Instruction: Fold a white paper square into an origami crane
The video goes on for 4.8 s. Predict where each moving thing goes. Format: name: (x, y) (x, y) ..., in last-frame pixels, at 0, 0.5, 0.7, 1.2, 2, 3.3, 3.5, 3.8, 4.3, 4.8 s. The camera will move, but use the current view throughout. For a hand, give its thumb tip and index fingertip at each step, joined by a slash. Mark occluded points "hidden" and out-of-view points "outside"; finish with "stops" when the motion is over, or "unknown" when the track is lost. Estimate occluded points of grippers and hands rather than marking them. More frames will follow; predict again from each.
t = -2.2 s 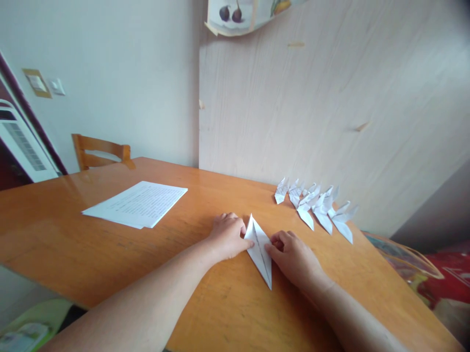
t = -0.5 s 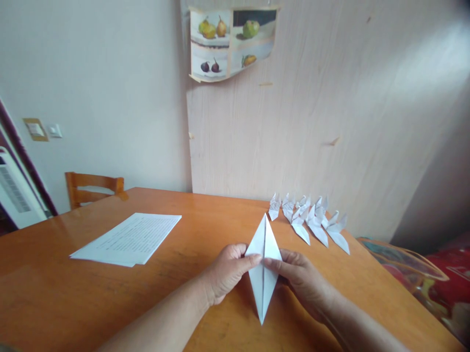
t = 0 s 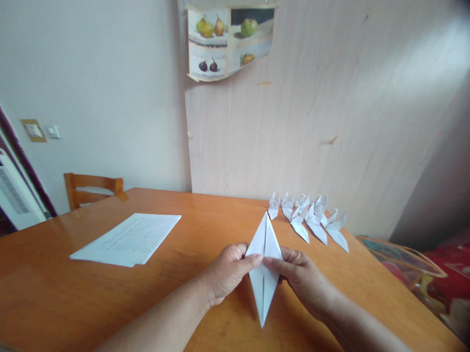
white diamond-shaped folded paper: (264, 265) (264, 266) (264, 266) (264, 267) (261, 270) (254, 260) (252, 257) (249, 254) (251, 255) (255, 259)
left hand: (264, 256)/(269, 260) (266, 257)/(268, 260) (266, 258)/(269, 260) (266, 259)/(267, 258) (266, 259)/(268, 255) (258, 248)/(257, 250) (257, 246)/(256, 249) (253, 242)/(252, 244) (254, 243)/(255, 246) (258, 246)/(259, 248)
right hand: (267, 258)/(270, 273) (266, 259)/(268, 272) (266, 259)/(266, 272) (265, 259)/(264, 269) (264, 262)/(264, 274) (260, 260)/(266, 282) (258, 264)/(264, 284) (254, 272)/(260, 291) (259, 263)/(263, 281) (255, 271)/(258, 286)

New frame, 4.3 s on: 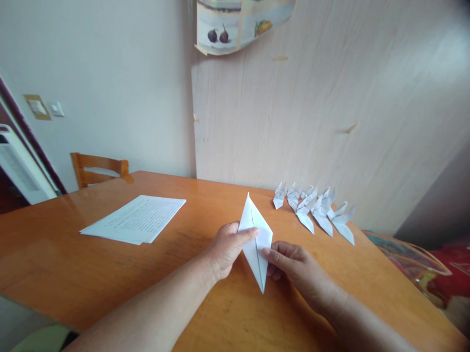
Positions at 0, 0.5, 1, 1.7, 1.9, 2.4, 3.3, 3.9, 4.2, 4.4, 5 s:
white diamond-shaped folded paper: (256, 241) (260, 245) (261, 249) (255, 262) (254, 262) (253, 264) (252, 261) (258, 255) (256, 252) (257, 260) (262, 274)
left hand: (260, 229)/(259, 232) (264, 233)/(264, 234) (262, 228)/(262, 234) (248, 216)/(248, 219) (246, 215)/(246, 218) (229, 202)/(238, 210) (242, 215)/(243, 217) (257, 227)/(253, 226) (251, 228)/(245, 217) (248, 230)/(243, 218) (256, 248)/(261, 254)
right hand: (264, 249)/(267, 266) (260, 256)/(261, 270) (260, 263)/(265, 279) (256, 279)/(266, 295) (256, 281)/(266, 294) (255, 284)/(263, 297) (253, 280)/(261, 295) (258, 270)/(260, 282) (262, 271)/(261, 270) (263, 275)/(262, 268) (268, 257)/(284, 275)

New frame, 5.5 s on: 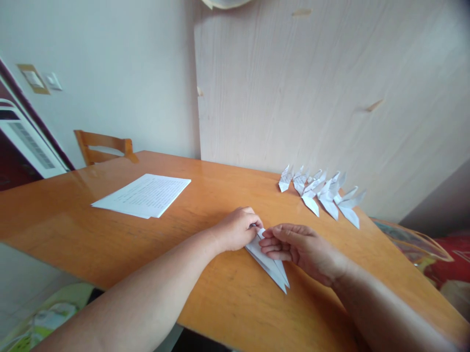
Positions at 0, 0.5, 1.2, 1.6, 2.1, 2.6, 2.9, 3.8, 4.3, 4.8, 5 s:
left hand: (258, 229)/(265, 234) (256, 231)/(263, 232) (254, 232)/(263, 234) (253, 231)/(263, 235) (254, 232)/(263, 234) (254, 232)/(263, 234) (253, 234)/(262, 234) (259, 243)/(264, 234) (261, 242)/(263, 235) (255, 237)/(263, 234) (254, 236)/(263, 232)
right hand: (274, 230)/(267, 237) (267, 242)/(264, 248) (275, 271)/(259, 245) (281, 254)/(267, 243) (276, 238)/(275, 231) (276, 234)/(276, 230) (277, 233)/(275, 238) (277, 262)/(273, 263) (276, 257)/(265, 252) (262, 268)/(257, 251) (258, 271)/(255, 255)

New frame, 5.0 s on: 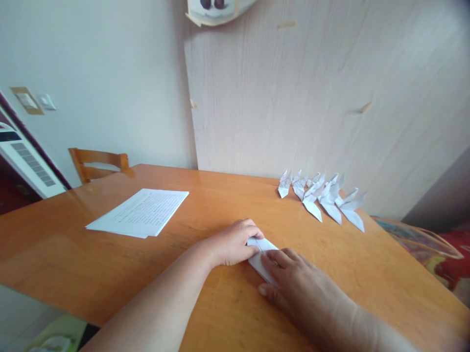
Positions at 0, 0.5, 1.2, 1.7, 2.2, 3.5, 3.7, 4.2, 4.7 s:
white diamond-shaped folded paper: (261, 258) (264, 255) (262, 248) (263, 249) (263, 249) (263, 254) (270, 258) stops
left hand: (257, 249)/(266, 244) (261, 241)/(273, 233) (283, 271)/(274, 241) (278, 265)/(271, 238) (274, 259)/(267, 234) (257, 247)/(264, 250) (255, 255)/(265, 254) (253, 248)/(267, 246) (258, 251)/(265, 255)
right hand: (264, 288)/(260, 269) (263, 291)/(261, 270) (264, 287)/(255, 264) (268, 290)/(257, 271) (268, 290)/(259, 270) (268, 271)/(263, 270) (280, 246)/(268, 247) (284, 255)/(272, 255) (282, 258)/(276, 263)

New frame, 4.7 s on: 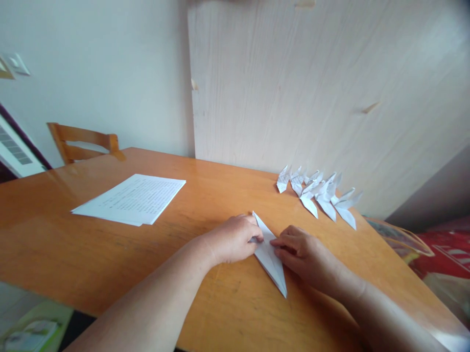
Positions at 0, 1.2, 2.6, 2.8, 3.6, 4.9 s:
white diamond-shaped folded paper: (267, 249) (266, 249) (267, 249) (267, 249) (278, 249) (279, 251)
left hand: (257, 243)/(263, 247) (255, 240)/(261, 242) (249, 246)/(260, 246) (248, 249)/(259, 244) (276, 269)/(271, 250) (264, 250)/(272, 257)
right hand: (279, 251)/(274, 256) (274, 263)/(271, 251) (285, 246)/(274, 248) (285, 247)/(275, 251) (299, 218)/(293, 228) (292, 250)/(283, 255)

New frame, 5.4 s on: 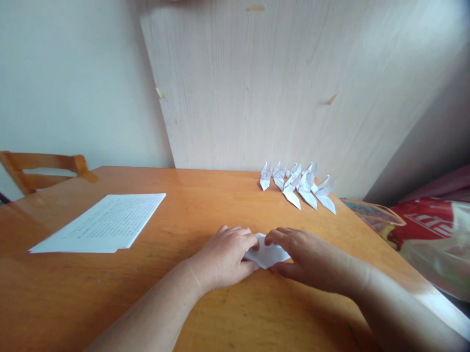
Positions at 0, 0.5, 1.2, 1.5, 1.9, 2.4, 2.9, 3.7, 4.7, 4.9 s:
left hand: (257, 263)/(259, 255) (257, 258)/(255, 258) (254, 255)/(252, 259) (257, 251)/(252, 258) (254, 251)/(248, 259) (253, 252)/(248, 257) (254, 250)/(250, 257) (253, 252)/(264, 256) stops
right hand: (281, 263)/(269, 254) (285, 262)/(270, 257) (277, 257)/(275, 263) (276, 256)/(274, 259) (271, 254)/(272, 256) (272, 255)/(272, 253) (273, 255)/(272, 253) (273, 255)/(275, 253) (293, 258)/(284, 252) (293, 257)/(284, 251)

